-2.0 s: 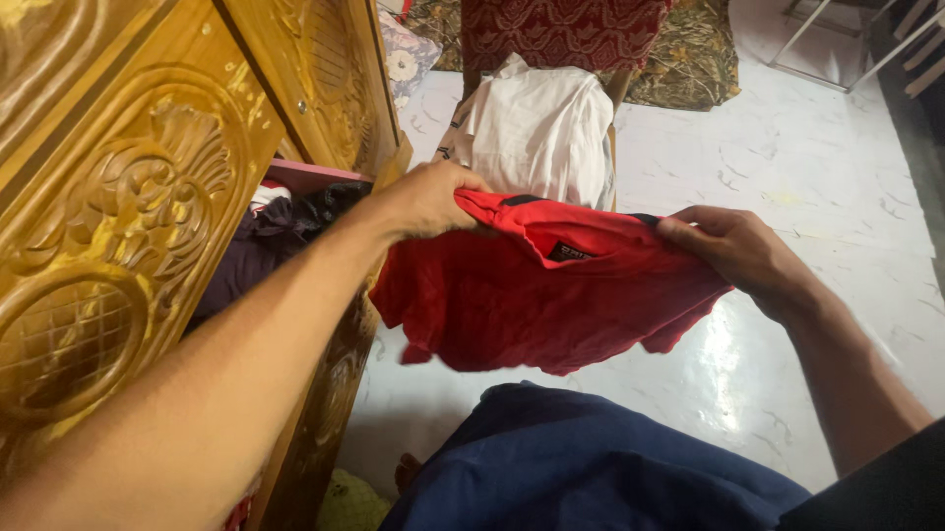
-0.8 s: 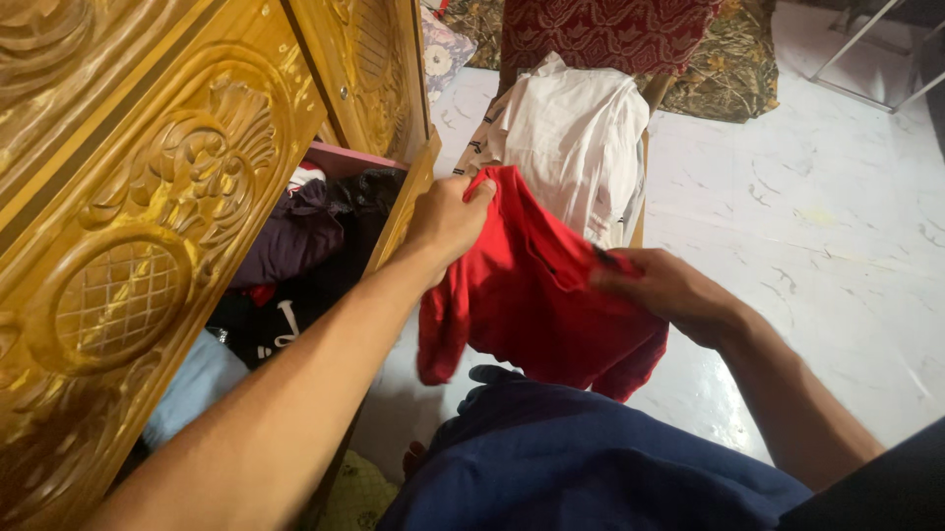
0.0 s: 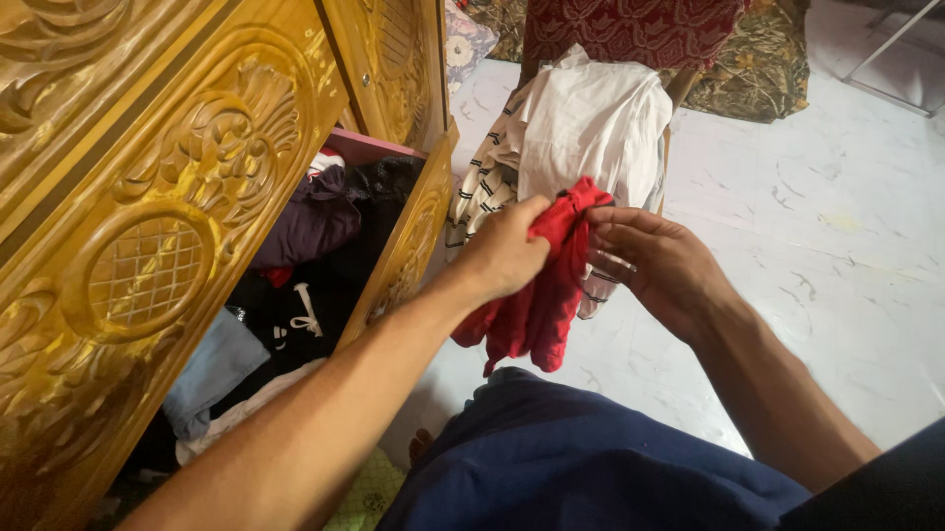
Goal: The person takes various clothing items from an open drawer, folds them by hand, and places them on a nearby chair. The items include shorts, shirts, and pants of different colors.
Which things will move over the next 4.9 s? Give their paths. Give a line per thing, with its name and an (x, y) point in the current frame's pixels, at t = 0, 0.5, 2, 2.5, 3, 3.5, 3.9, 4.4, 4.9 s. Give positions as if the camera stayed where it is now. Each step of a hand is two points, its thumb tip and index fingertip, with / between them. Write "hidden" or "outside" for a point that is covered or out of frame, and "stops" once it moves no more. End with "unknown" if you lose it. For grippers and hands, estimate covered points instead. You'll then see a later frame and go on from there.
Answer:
red t-shirt: (543, 280) (511, 296) (513, 292) (522, 251) (544, 245) (558, 249) (567, 258) (586, 269) (603, 253)
left hand: (543, 237)/(552, 216) (530, 234)/(560, 219) (536, 214)/(523, 198) (523, 191)/(553, 183) (503, 231)/(493, 182) (454, 266)/(460, 236) (452, 189)/(471, 188) (512, 198)/(568, 219) (556, 279)/(554, 279)
right hand: (612, 228)/(591, 220) (557, 254)/(562, 226) (581, 215)/(555, 219) (558, 228)/(583, 170) (587, 168)/(574, 149) (656, 156)/(638, 142) (655, 204)/(626, 197) (703, 169)/(663, 162) (685, 173)/(651, 183)

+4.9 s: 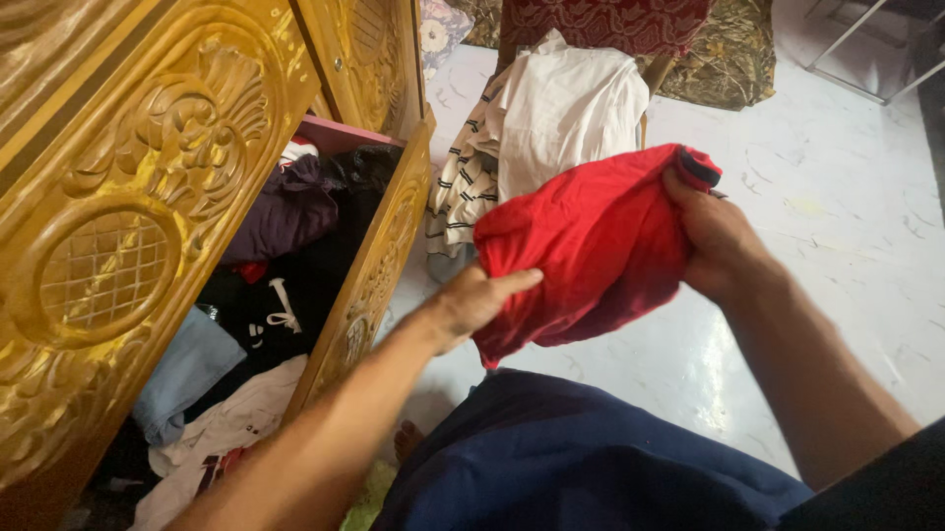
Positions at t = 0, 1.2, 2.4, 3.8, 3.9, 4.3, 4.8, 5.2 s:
red t-shirt: (588, 248) (561, 314) (523, 325) (498, 288) (490, 288) (514, 264) (552, 278) (541, 288)
left hand: (541, 275)/(538, 274) (484, 282)/(504, 296) (480, 299)/(468, 269) (470, 225)/(485, 224) (477, 221)/(486, 219) (497, 203)/(480, 209) (562, 216)/(576, 238) (521, 229)/(524, 232)
right hand: (670, 165)/(636, 176) (600, 293)/(564, 288) (589, 288)/(616, 257) (596, 270)/(560, 274) (561, 291)/(547, 286) (564, 251)/(542, 260) (555, 274)/(541, 256) (571, 267)/(548, 263)

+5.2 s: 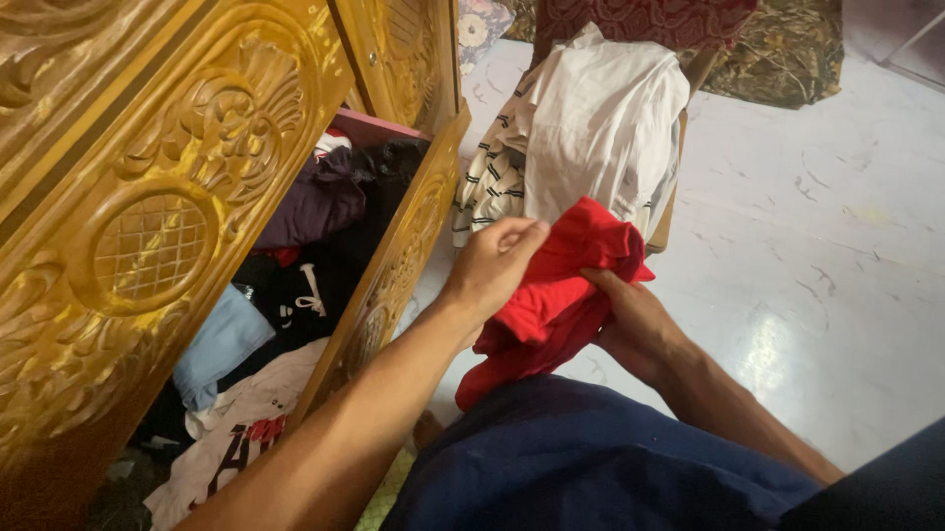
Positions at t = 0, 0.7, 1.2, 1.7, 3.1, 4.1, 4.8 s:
red t-shirt: (561, 288) (590, 121) stops
left hand: (542, 227)/(545, 230) (478, 195)/(480, 190) (464, 220)/(473, 217) (432, 226)/(446, 221) (397, 273)/(414, 272) (233, 435)/(248, 426) (208, 516)/(216, 515)
right hand: (592, 267)/(569, 263) (658, 151)/(606, 167) (607, 206)/(560, 221) (573, 225)/(528, 245) (524, 248)/(485, 271) (302, 335)/(294, 359) (226, 389)/(238, 408)

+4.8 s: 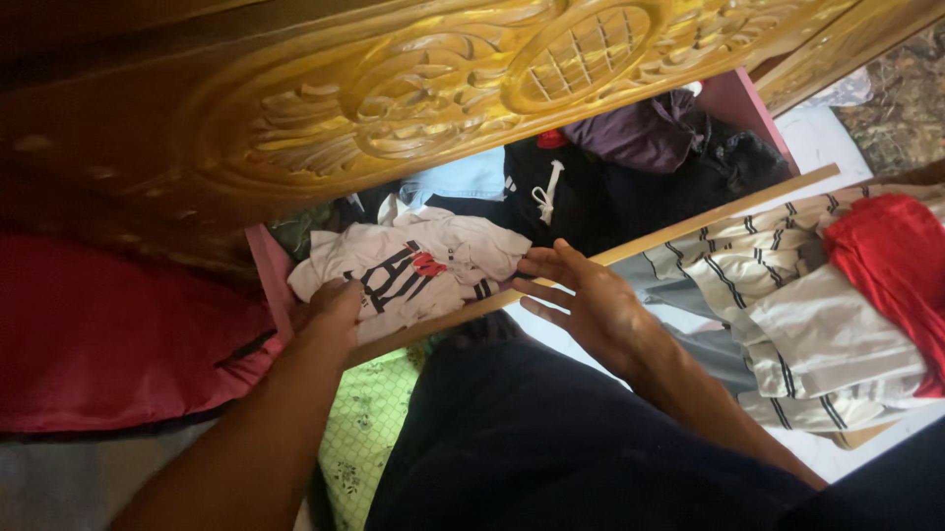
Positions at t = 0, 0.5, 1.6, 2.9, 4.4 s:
white t-shirt with black and red print: (411, 271) (401, 274) (587, 237) (683, 242) (622, 256)
left hand: (359, 283)/(356, 285) (350, 285)/(330, 287) (642, 222)/(646, 197) (578, 202)/(545, 182) (805, 237)/(819, 139)
right hand: (564, 243)/(530, 258) (535, 233)/(503, 253) (639, 217)/(600, 220) (901, 189)/(791, 156) (751, 240)/(760, 184)

